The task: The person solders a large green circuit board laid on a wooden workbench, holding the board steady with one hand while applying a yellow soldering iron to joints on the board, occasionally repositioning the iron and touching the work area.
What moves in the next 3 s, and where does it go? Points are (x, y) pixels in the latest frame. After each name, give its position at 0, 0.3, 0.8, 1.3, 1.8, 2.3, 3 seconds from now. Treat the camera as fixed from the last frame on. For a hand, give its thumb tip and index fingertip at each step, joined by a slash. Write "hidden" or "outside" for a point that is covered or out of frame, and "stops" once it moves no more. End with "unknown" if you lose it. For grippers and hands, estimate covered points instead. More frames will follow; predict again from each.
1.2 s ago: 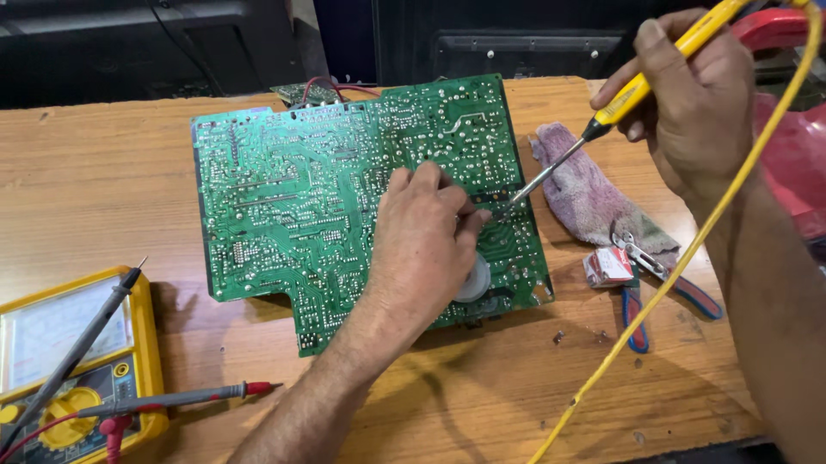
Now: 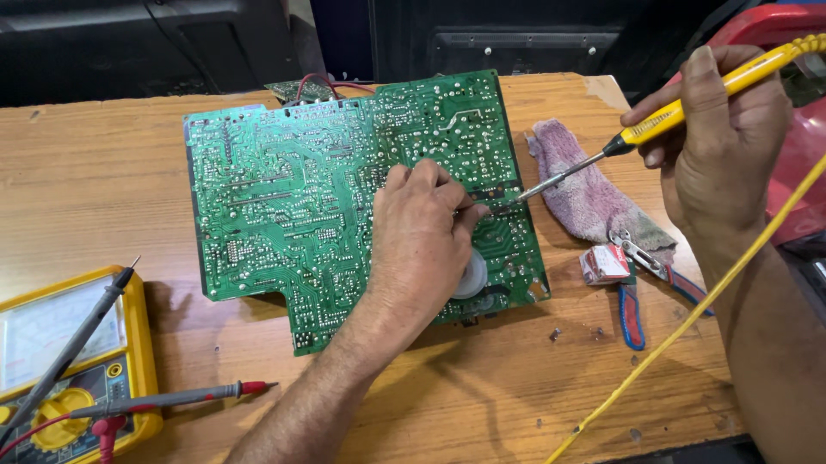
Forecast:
yellow soldering iron: (645, 130) (644, 133) (666, 165) (658, 261) (661, 253) (665, 260) (677, 255)
right hand: (705, 57)/(690, 78) (699, 58)/(689, 78) (703, 134)/(699, 139) (696, 257)/(656, 248) (697, 251)/(661, 241) (685, 267)/(671, 246) (682, 270)/(662, 240)

